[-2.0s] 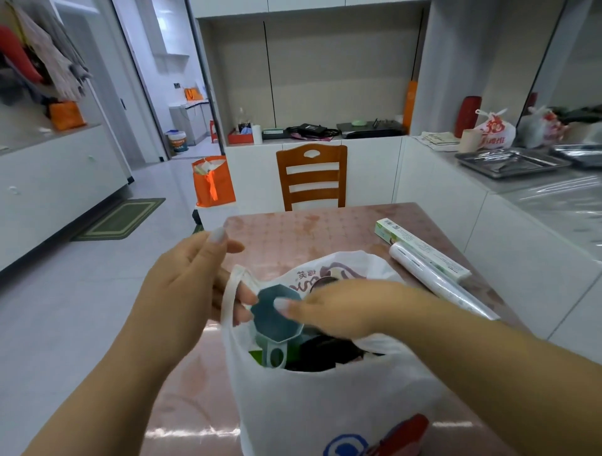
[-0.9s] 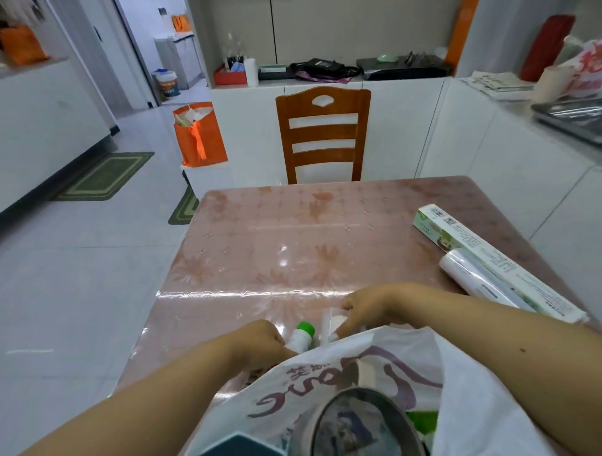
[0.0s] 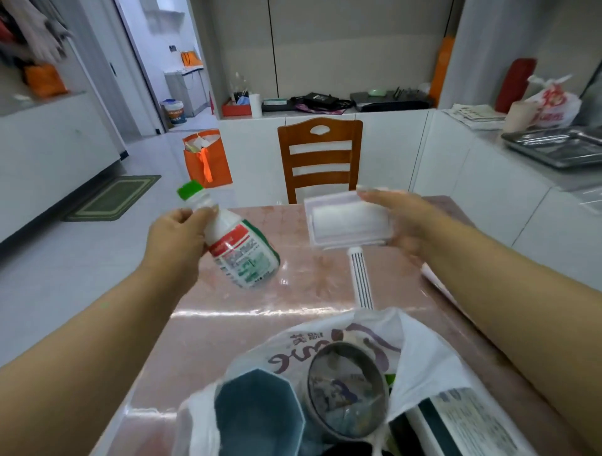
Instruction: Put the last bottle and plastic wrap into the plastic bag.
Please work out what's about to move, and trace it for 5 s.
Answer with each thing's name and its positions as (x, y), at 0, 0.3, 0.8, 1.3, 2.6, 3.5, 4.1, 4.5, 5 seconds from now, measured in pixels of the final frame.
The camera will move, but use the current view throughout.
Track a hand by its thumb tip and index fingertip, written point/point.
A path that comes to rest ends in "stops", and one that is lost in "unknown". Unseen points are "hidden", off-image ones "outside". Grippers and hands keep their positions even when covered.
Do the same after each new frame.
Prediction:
white plastic bag with cartoon face: (362, 395) (362, 395) (362, 395) (362, 395) (331, 435) (340, 374) (361, 344) (360, 342) (361, 330)
white bottle with green cap: (235, 244) (229, 260) outside hidden hidden hidden hidden hidden hidden
white lint roller with clear cover: (350, 226) (397, 147) (437, 203) (408, 253) (327, 377) (377, 304) stops
left hand: (214, 205)/(214, 209) (218, 112)/(200, 126) outside outside (12, 304)/(113, 443) unknown
right hand: (349, 189)/(354, 199) (443, 95)/(436, 121) (533, 151)/(526, 175) (485, 226)/(472, 243) (354, 420)/(403, 325) unknown

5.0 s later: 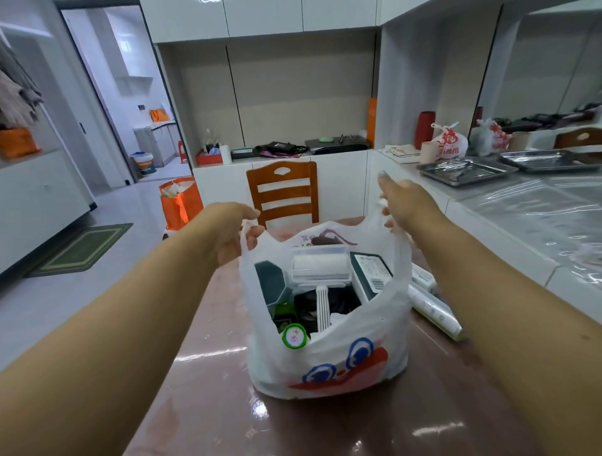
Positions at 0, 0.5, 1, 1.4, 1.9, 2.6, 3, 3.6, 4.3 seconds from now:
white bottle with green cap: (295, 338) (312, 311) hidden hidden hidden hidden hidden hidden hidden
plastic wrap roll and box: (429, 299) (429, 299) (429, 299) (429, 299) (429, 299) (409, 248) (464, 175) (418, 164) (382, 191)
left hand: (257, 217)/(253, 213) (247, 222)/(247, 218) (254, 220)/(254, 221) (304, 163)/(300, 170) (382, 177)/(382, 184) (383, 191)/(384, 195) (413, 157)/(399, 167) (339, 216)/(358, 256) (311, 206)/(321, 245)
right hand: (381, 171)/(382, 197) (301, 324)/(297, 313) (330, 249)/(339, 224) (397, 166)/(395, 177) (406, 226)/(414, 229) (385, 267)/(402, 239) (417, 171)/(428, 161) (376, 133)/(403, 122) (347, 198)/(355, 193)

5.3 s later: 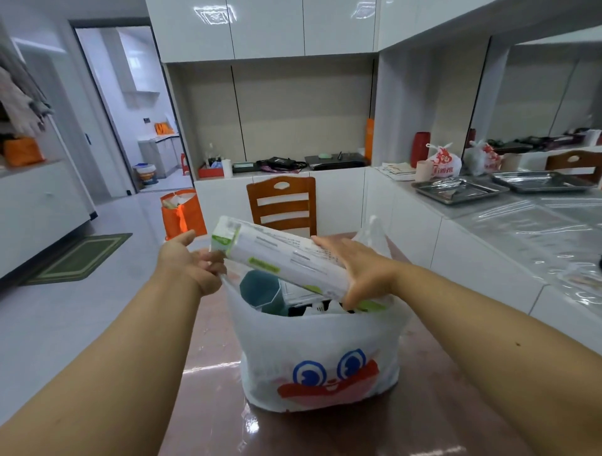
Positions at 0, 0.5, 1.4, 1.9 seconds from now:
white plastic bag with cartoon face: (318, 338) (319, 338) (320, 333) (315, 300)
plastic wrap roll and box: (296, 263) (303, 286) (325, 289) (325, 289)
left hand: (198, 234)/(218, 241) (227, 219)/(244, 239) (229, 216)/(246, 234) (244, 180)/(249, 200)
right hand: (337, 306)/(313, 238) (341, 304)/(314, 250) (384, 233)/(399, 219) (366, 156)/(364, 162)

